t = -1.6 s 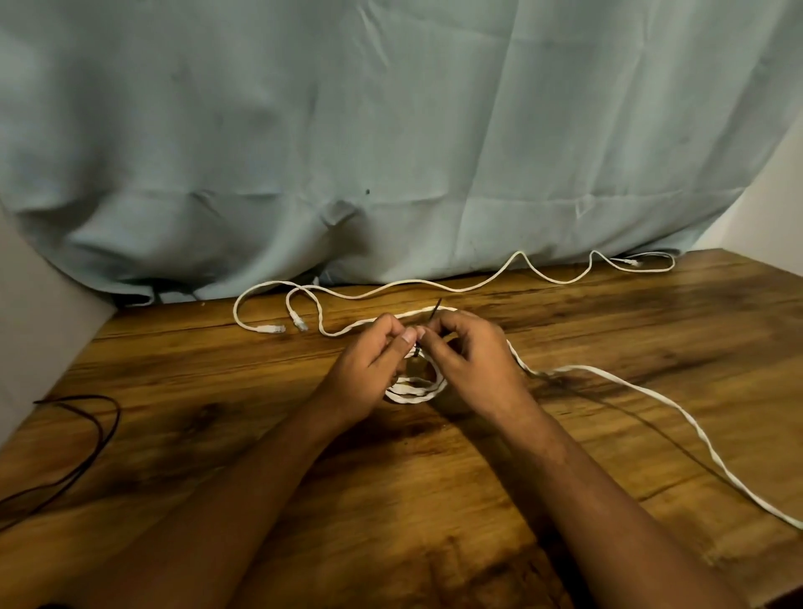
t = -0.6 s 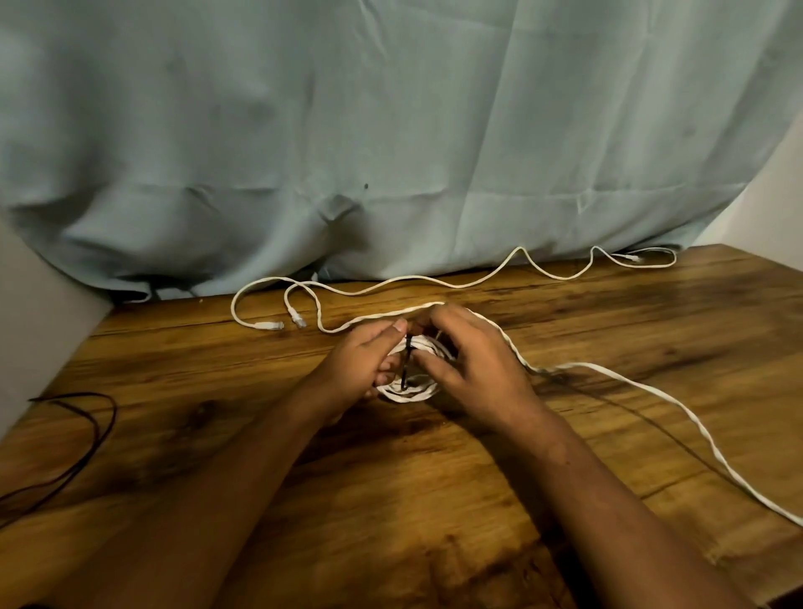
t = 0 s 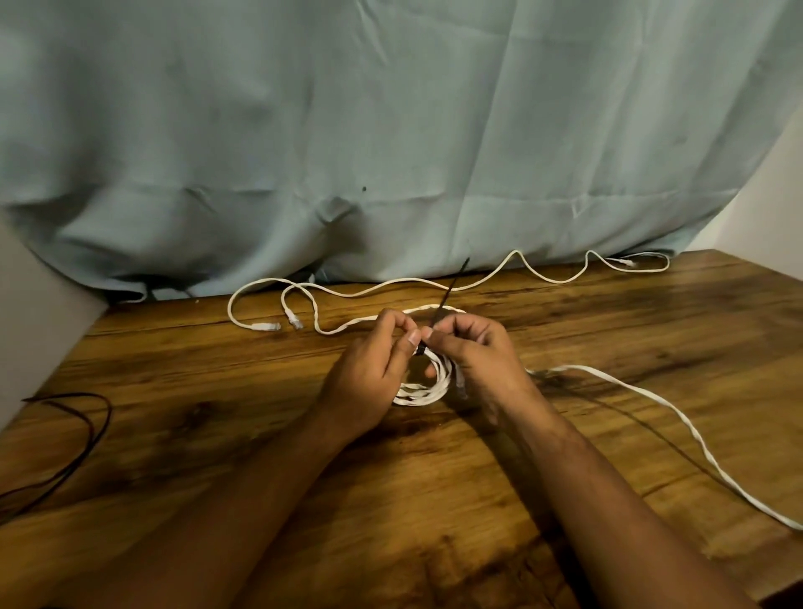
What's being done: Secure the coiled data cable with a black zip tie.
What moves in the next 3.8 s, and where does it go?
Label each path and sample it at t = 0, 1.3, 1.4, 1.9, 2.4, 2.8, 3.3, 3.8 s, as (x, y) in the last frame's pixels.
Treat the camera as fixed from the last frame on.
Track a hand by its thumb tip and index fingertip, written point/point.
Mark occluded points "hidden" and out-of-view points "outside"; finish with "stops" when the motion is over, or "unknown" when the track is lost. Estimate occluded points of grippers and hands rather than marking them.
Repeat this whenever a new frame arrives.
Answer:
white data cable: (422, 378) (415, 368) (414, 367) (418, 367) (408, 361) (397, 361) (400, 351) (401, 351)
black zip tie: (435, 316) (411, 339) (413, 338) (431, 331) (432, 351) (431, 350) (429, 346) (421, 344)
left hand: (414, 332)/(417, 335) (401, 319)/(414, 335) (401, 318)/(414, 334) (416, 336)/(421, 338) (420, 365)/(424, 342) (419, 358)/(420, 353) (411, 353)/(422, 334) (404, 344)/(417, 332)
right hand: (419, 335)/(425, 340) (407, 351)/(405, 353) (410, 350)/(418, 336) (427, 328)/(423, 334) (430, 343)/(433, 353) (430, 341)/(433, 352) (438, 333)/(432, 333) (438, 335)/(440, 328)

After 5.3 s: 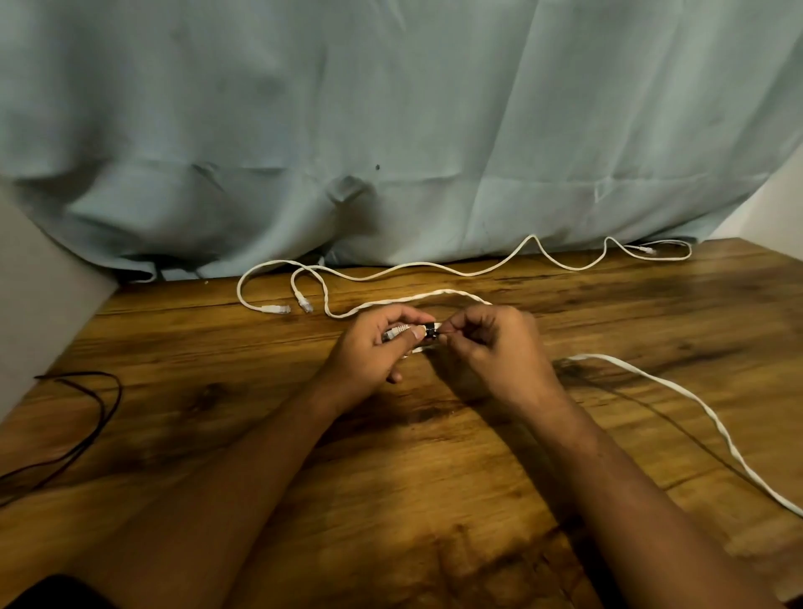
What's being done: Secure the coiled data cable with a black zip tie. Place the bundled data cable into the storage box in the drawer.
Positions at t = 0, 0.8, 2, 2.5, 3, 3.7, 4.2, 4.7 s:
white data cable: (408, 335) (412, 340) (410, 348) (435, 356) (444, 366) (435, 334) (484, 353) outside
black zip tie: (432, 331) (432, 331) (421, 331) (453, 337) (463, 342) (433, 310) (481, 322) outside
left hand: (420, 329)/(434, 317) (414, 329)/(434, 316) (418, 317)/(433, 326) (436, 348)/(452, 330) (449, 354)/(464, 339) (415, 329)/(420, 309) (463, 341)/(462, 311) outside
right hand: (445, 338)/(440, 335) (441, 335)/(436, 326) (428, 335)/(426, 328) (461, 303)/(459, 304) (470, 310)/(467, 309) (459, 326)/(447, 324) (508, 344)/(501, 322) outside

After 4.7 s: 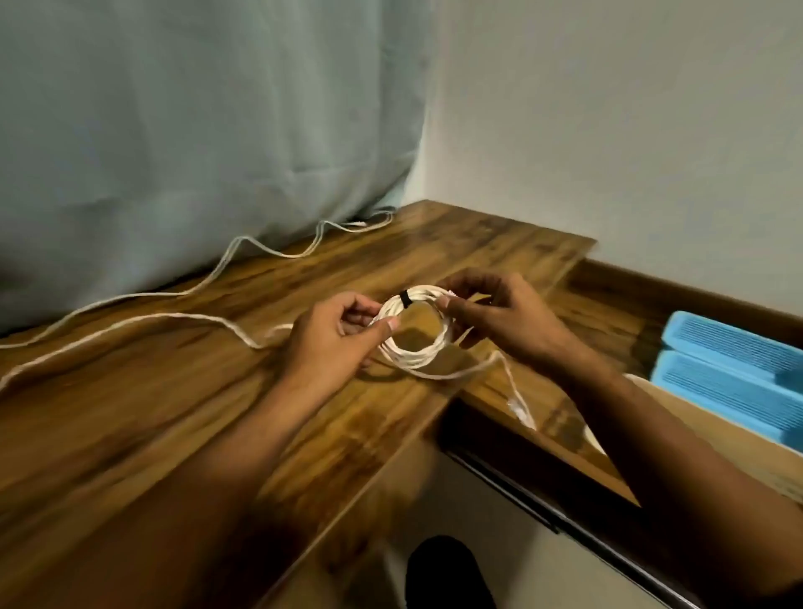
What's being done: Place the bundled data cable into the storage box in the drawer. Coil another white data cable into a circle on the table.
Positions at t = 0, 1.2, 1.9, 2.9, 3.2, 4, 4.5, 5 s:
white data cable: (414, 325) outside outside hidden hidden hidden hidden hidden
black zip tie: (405, 299) (765, 547) (758, 549) hidden hidden hidden hidden hidden
white data cable: (263, 344) (263, 344) (263, 344) (263, 344) (228, 334) (246, 310) (250, 299) (197, 326)
left hand: (399, 321)/(386, 314) (753, 545)/(738, 546) (691, 414)/(694, 421) outside/(7, 378) outside outside outside outside
right hand: (442, 300)/(434, 298) (797, 542)/(779, 525) (714, 440)/(708, 424) (51, 371)/(51, 339) (25, 394)/(46, 390) (106, 386)/(113, 376) (126, 358)/(101, 330) (4, 459)/(38, 445)

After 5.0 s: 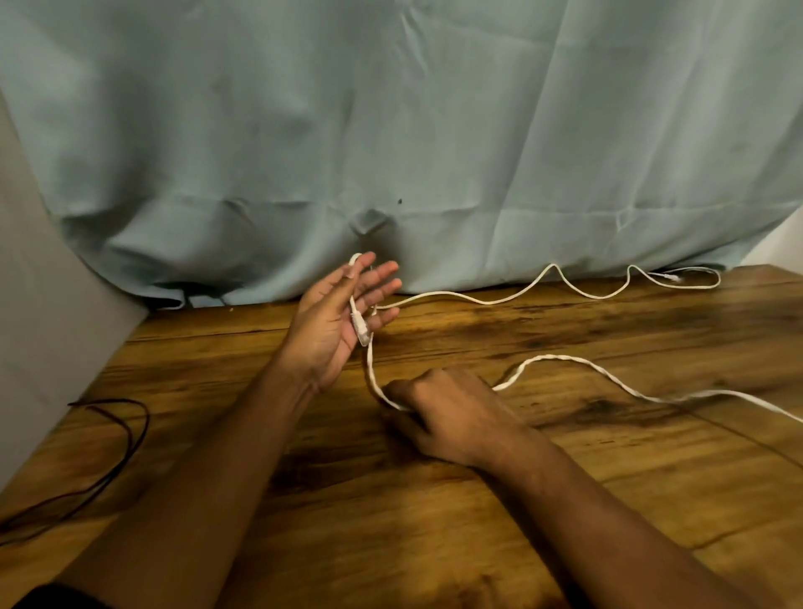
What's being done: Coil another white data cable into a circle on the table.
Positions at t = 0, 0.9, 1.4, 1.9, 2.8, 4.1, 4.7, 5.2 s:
white data cable: (540, 358) (579, 385) (409, 335) (368, 365) (392, 338) (433, 358) (362, 346) (399, 349)
left hand: (358, 270)/(374, 257) (435, 342)/(441, 364) (400, 295)/(406, 310) (351, 296)/(371, 300) (388, 291)/(400, 305) (433, 324)/(462, 338) (350, 293)/(367, 299) (405, 340)/(410, 361)
right hand: (383, 412)/(398, 409) (473, 314)/(466, 308) (437, 350)/(431, 322) (403, 401)/(404, 392) (432, 364)/(422, 336) (444, 341)/(434, 300) (390, 400)/(398, 397) (436, 337)/(423, 318)

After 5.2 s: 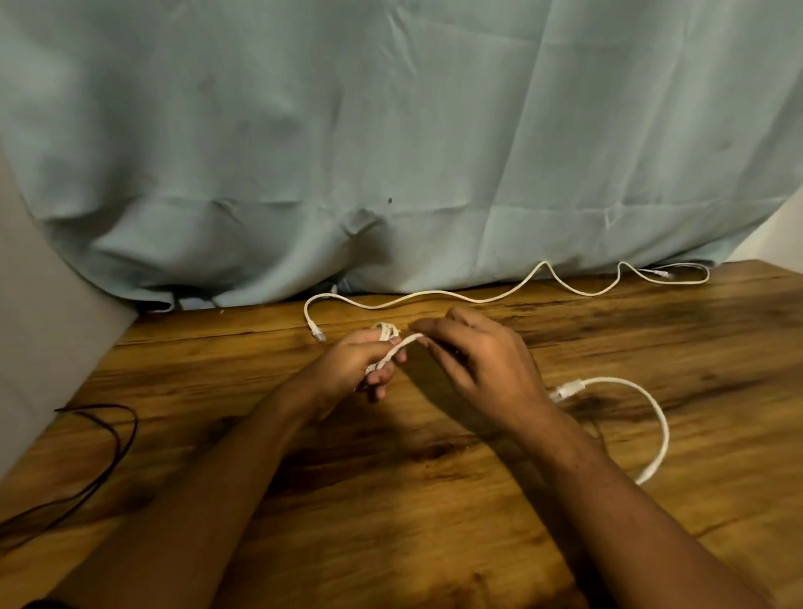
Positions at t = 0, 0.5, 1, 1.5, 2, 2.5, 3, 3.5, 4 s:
white data cable: (390, 349) (408, 369) (395, 367) (393, 372) (392, 377) (411, 374) (413, 357) (414, 367) (422, 354)
left hand: (396, 339)/(402, 360) (402, 325)/(392, 350) (393, 322)/(395, 355) (392, 329)/(393, 353) (398, 324)/(392, 363) (403, 352)/(389, 346) (402, 339)/(394, 321) (401, 350)/(397, 347) (413, 320)/(425, 335)
right hand: (426, 336)/(414, 318) (428, 330)/(406, 337) (410, 356)/(414, 367) (403, 365)/(401, 318) (403, 363)/(417, 368) (423, 351)/(438, 360) (426, 345)/(438, 340) (428, 354)/(439, 353) (435, 333)/(442, 342)

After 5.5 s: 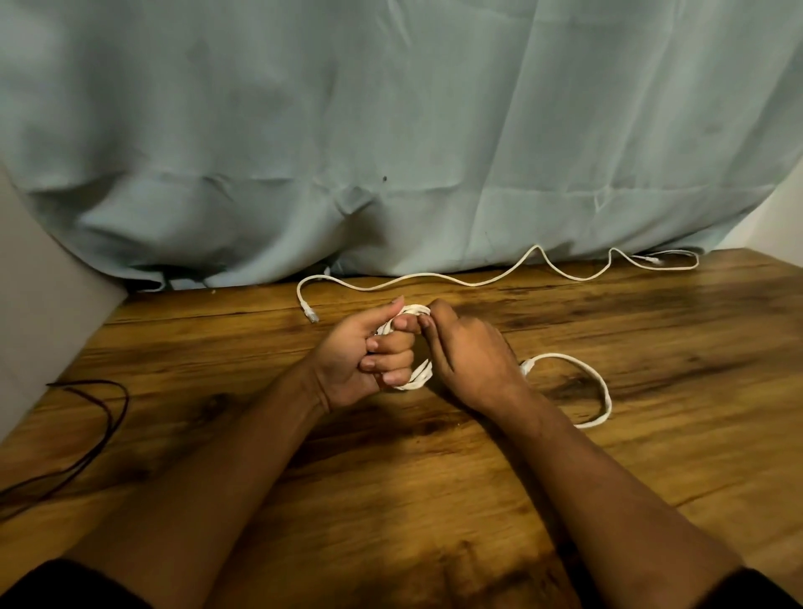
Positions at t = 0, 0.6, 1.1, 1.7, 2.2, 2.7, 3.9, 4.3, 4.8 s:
white data cable: (409, 347) (416, 348) (371, 298) (354, 323) (384, 344) (407, 333) (367, 311) (377, 309) (373, 315)
left hand: (406, 301)/(406, 327) (417, 304)/(426, 332) (348, 262)/(349, 277) (341, 278)/(358, 298) (398, 309)/(409, 339) (399, 288)/(400, 314) (352, 274)/(365, 280) (364, 280)/(389, 281) (373, 287)/(392, 297)
right hand: (419, 319)/(428, 323) (429, 319)/(436, 320) (437, 339)/(431, 316) (361, 385)/(358, 373) (418, 311)/(410, 294) (441, 307)/(433, 308) (393, 338)/(388, 328) (396, 333)/(396, 330) (424, 308)/(424, 303)

